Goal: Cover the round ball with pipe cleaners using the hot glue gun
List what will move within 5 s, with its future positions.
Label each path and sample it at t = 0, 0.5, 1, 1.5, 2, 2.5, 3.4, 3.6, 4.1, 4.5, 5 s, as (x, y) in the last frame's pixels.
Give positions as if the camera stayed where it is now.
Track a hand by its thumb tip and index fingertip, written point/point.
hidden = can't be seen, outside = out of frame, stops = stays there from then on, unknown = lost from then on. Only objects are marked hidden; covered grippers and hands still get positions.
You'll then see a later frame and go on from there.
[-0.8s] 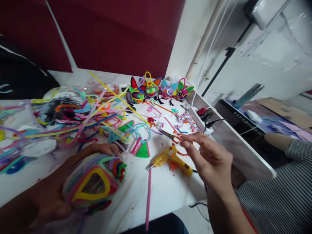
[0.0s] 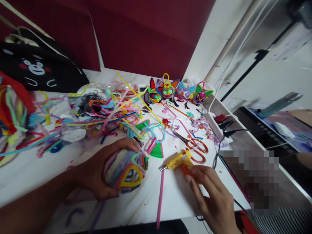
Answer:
ball wrapped in colorful pipe cleaners: (125, 170) (126, 169) (127, 170) (131, 169) (131, 168) (124, 164) (125, 160) (127, 155) (124, 143) (113, 137) (94, 129)
left hand: (118, 192)/(137, 151) (120, 191)/(136, 151) (123, 191)/(138, 153) (127, 189)/(141, 156) (128, 194)/(141, 149) (109, 188)/(132, 138) (87, 179)/(126, 137) (103, 169)/(127, 134) (110, 145)/(128, 129) (91, 131)/(115, 127) (54, 123)/(110, 122)
right hand: (192, 180)/(188, 173) (183, 188)/(178, 185) (173, 189)/(166, 189) (168, 192)/(161, 188) (163, 193)/(155, 189) (138, 191)/(151, 159) (140, 180)/(153, 152) (136, 175)/(153, 143) (128, 160)/(145, 128) (127, 151)/(143, 122) (125, 157)/(128, 142)

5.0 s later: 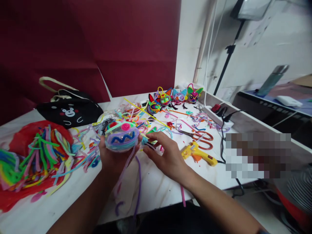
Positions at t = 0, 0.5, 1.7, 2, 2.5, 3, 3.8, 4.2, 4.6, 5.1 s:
ball wrapped in colorful pipe cleaners: (121, 136) (118, 135) (128, 137) (130, 137) (139, 135) (138, 135) (133, 140) (133, 139) (131, 138) (130, 137)
left hand: (102, 136)/(129, 131) (99, 135)/(125, 127) (112, 138)/(131, 134) (117, 138)/(132, 134) (131, 140)/(133, 125) (128, 137)/(134, 129) (135, 139)/(129, 131) (125, 135)/(130, 133) (121, 135)/(127, 133) (124, 133)/(127, 129)
right hand: (145, 148)/(144, 137) (142, 150)/(140, 141) (135, 149)/(138, 142) (138, 148)/(139, 141) (145, 143)/(147, 135) (146, 145)/(146, 135) (143, 152)/(143, 137) (144, 152)/(144, 137) (146, 152)/(146, 141) (177, 151)/(173, 144)

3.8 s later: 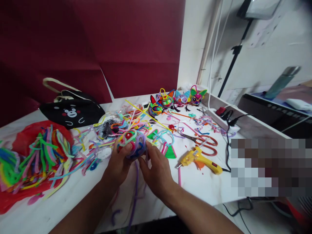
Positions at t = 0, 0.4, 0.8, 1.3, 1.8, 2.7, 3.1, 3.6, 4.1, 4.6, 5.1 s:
yellow hot glue gun: (198, 157) (198, 157) (198, 157) (198, 157) (195, 154) (204, 136) (191, 157) (171, 161) (167, 160) (165, 161) (165, 167)
left hand: (134, 143)/(128, 134) (124, 139)/(129, 137) (120, 140)/(127, 137) (123, 137)/(127, 133) (122, 139)/(124, 133) (126, 138)/(128, 132) (125, 142)/(129, 135) (121, 145)/(125, 135) (122, 146)/(123, 134) (121, 147)/(123, 134) (119, 146)/(121, 133)
right hand: (143, 157)/(143, 141) (143, 158)/(143, 141) (145, 158)/(145, 146) (178, 159)/(174, 150) (207, 163)/(201, 156) (205, 145)/(206, 143) (180, 166)/(187, 163) (165, 170)/(168, 163) (164, 167)/(166, 160) (161, 168)/(166, 161) (162, 172)/(167, 167)

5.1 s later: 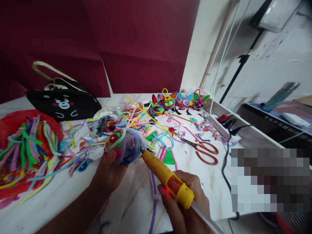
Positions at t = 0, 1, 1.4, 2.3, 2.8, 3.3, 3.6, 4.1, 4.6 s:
yellow hot glue gun: (170, 179) (163, 169) (167, 176) (164, 186) (200, 166) (197, 161) stops
left hand: (116, 150)/(119, 134) (115, 151)/(119, 138) (116, 150)/(121, 137) (114, 148)/(118, 138) (114, 139)/(116, 132) (117, 145)/(121, 134) (119, 148)/(121, 136) (120, 145)/(119, 137) (120, 143)/(120, 139)
right hand: (165, 185)/(170, 178) (158, 176)/(164, 168) (160, 181)/(167, 173) (161, 191)/(165, 184) (195, 173)/(197, 175) (198, 159)/(203, 159) (157, 165)/(161, 151) (147, 162)/(142, 150) (142, 164)/(137, 152)

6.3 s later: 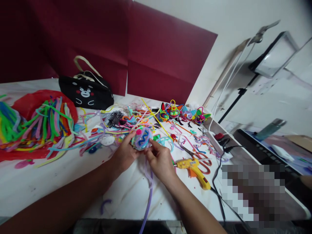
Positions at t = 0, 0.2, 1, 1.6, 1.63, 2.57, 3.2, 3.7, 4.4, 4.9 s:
ball wrapped in colorful pipe cleaners: (141, 138) (142, 138) (145, 143) (146, 144) (146, 144) (144, 146) (144, 145) (149, 145) (152, 151) (151, 159)
left hand: (137, 133)/(142, 131) (138, 133)/(141, 132) (141, 136)/(148, 138) (141, 136)/(150, 141) (141, 136)/(150, 141) (142, 137)/(148, 139) (142, 138)/(147, 138) (146, 141)/(149, 138) (145, 154)/(151, 137) (144, 168)/(155, 143)
right hand: (147, 150)/(143, 144) (147, 150)/(144, 143) (155, 152)/(150, 140) (156, 153)/(151, 142) (156, 153)/(151, 143) (153, 153)/(151, 143) (154, 153)/(153, 143) (160, 152)/(156, 143) (164, 165)/(159, 152) (163, 167)/(157, 156)

